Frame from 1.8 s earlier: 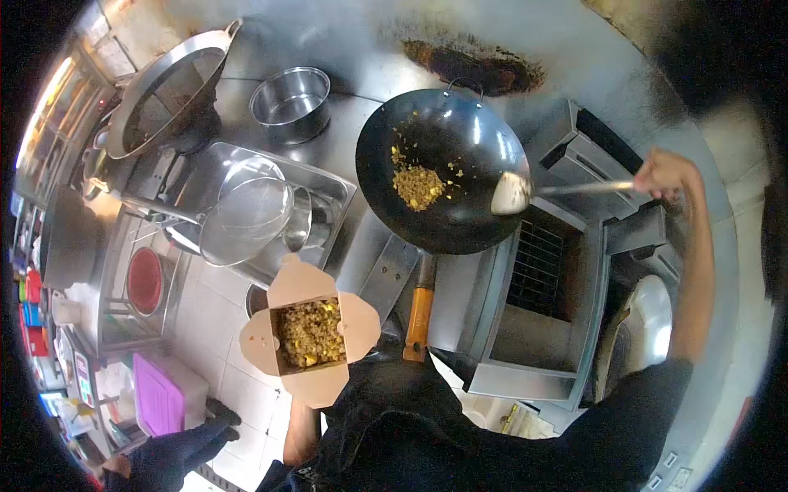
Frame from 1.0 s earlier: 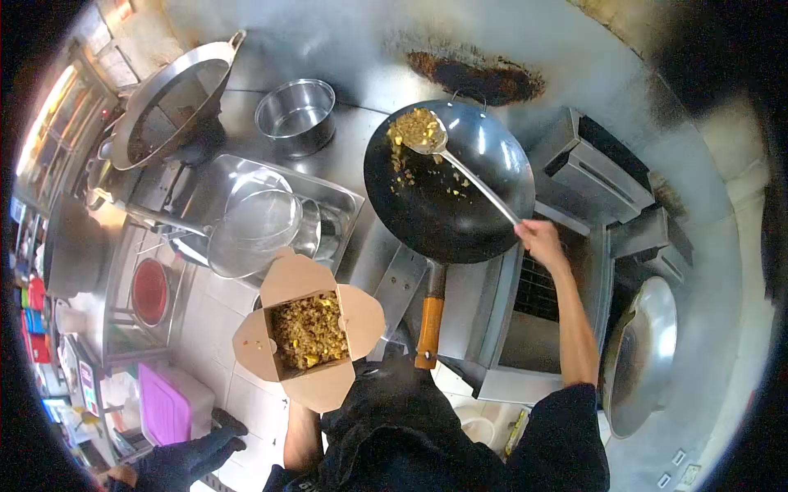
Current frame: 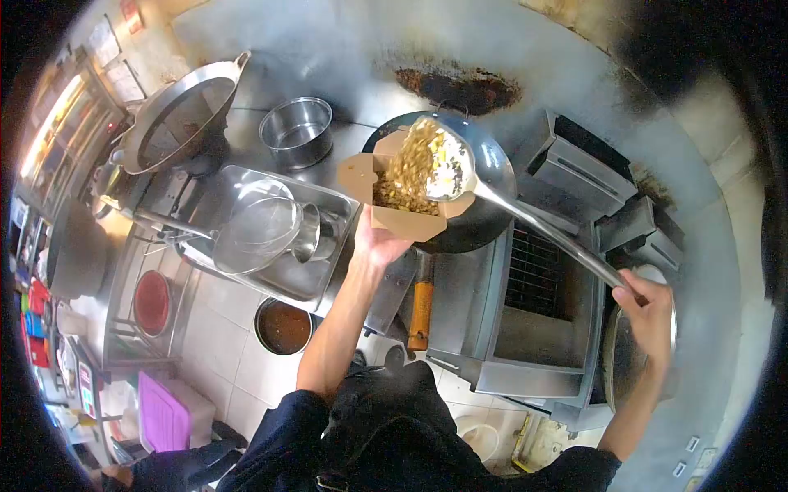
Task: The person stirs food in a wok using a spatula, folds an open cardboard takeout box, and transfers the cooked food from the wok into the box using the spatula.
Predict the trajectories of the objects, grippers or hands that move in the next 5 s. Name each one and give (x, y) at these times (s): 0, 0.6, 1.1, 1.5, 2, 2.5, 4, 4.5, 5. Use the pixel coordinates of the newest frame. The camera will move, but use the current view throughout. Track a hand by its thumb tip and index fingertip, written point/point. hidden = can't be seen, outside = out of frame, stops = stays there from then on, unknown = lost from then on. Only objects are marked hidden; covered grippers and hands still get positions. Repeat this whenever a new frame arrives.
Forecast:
brown cardboard takeout box: (404, 187) (405, 197) (321, 266) (318, 299) (326, 303) (333, 312) (456, 317) (459, 318) (470, 325)
long metal spatula: (523, 215) (521, 207) (497, 171) (437, 188) (447, 184) (461, 174) (507, 249) (505, 243) (491, 199)
black wok with wooden handle: (462, 209) (462, 209) (462, 209) (462, 209) (462, 209) (462, 209) (462, 209) (462, 209) (486, 216)
left hand: (373, 192)/(404, 182) (364, 195)/(396, 183) (291, 273)/(313, 257) (281, 311)/(302, 291) (288, 317)/(310, 296) (297, 320)/(319, 299) (432, 309)/(436, 307) (439, 316)/(434, 311) (438, 303)/(433, 306)
right hand: (617, 292)/(622, 277) (627, 307)/(637, 288) (552, 221)/(552, 205) (501, 240)/(491, 218) (498, 234)/(487, 213) (511, 225)/(506, 203) (555, 284)/(543, 267) (558, 274)/(548, 257) (538, 220)/(535, 217)

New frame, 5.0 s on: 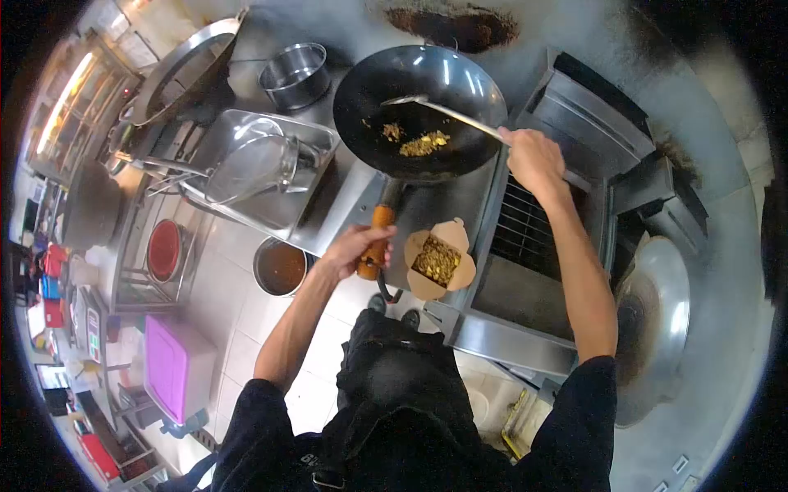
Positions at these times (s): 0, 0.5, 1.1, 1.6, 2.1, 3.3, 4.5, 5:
long metal spatula: (457, 117) (507, 136) (507, 142) (545, 138) (484, 193) (422, 140) (505, 285) (492, 286)
black wok with wooden handle: (419, 116) (417, 117) (401, 108) (385, 126) (400, 156) (380, 134) (392, 118) (402, 118)
left hand: (392, 229)/(391, 235) (390, 238)/(385, 243) (364, 262)/(360, 266) (306, 307)/(303, 302) (284, 325)/(279, 320) (275, 334)/(267, 330) (326, 218)/(318, 219) (331, 218)/(328, 218)
right hand: (514, 143)/(513, 142) (583, 170)/(567, 145) (581, 187)/(570, 156) (617, 120)/(620, 123) (557, 182)/(558, 185) (514, 161)/(511, 172) (561, 335)/(569, 330) (537, 349)/(546, 340)

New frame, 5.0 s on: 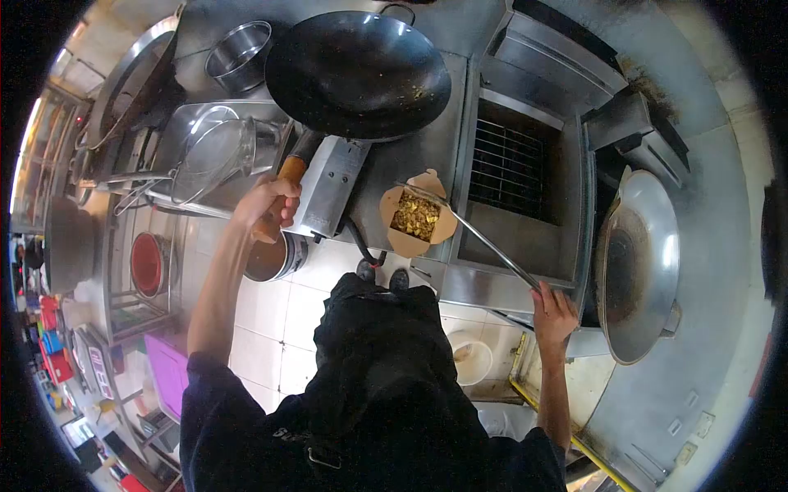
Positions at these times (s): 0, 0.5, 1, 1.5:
long metal spatula: (477, 234) (489, 236) (390, 120) (385, 129)
black wok with wooden handle: (357, 76) (363, 75) (377, 70) (375, 71)
left hand: (296, 190)/(293, 191) (301, 194)/(300, 196) (318, 177)/(337, 187) (388, 240)/(390, 241)
right hand: (532, 293)/(540, 283) (539, 309)/(546, 302) (413, 181)/(417, 161) (460, 210)/(466, 210)

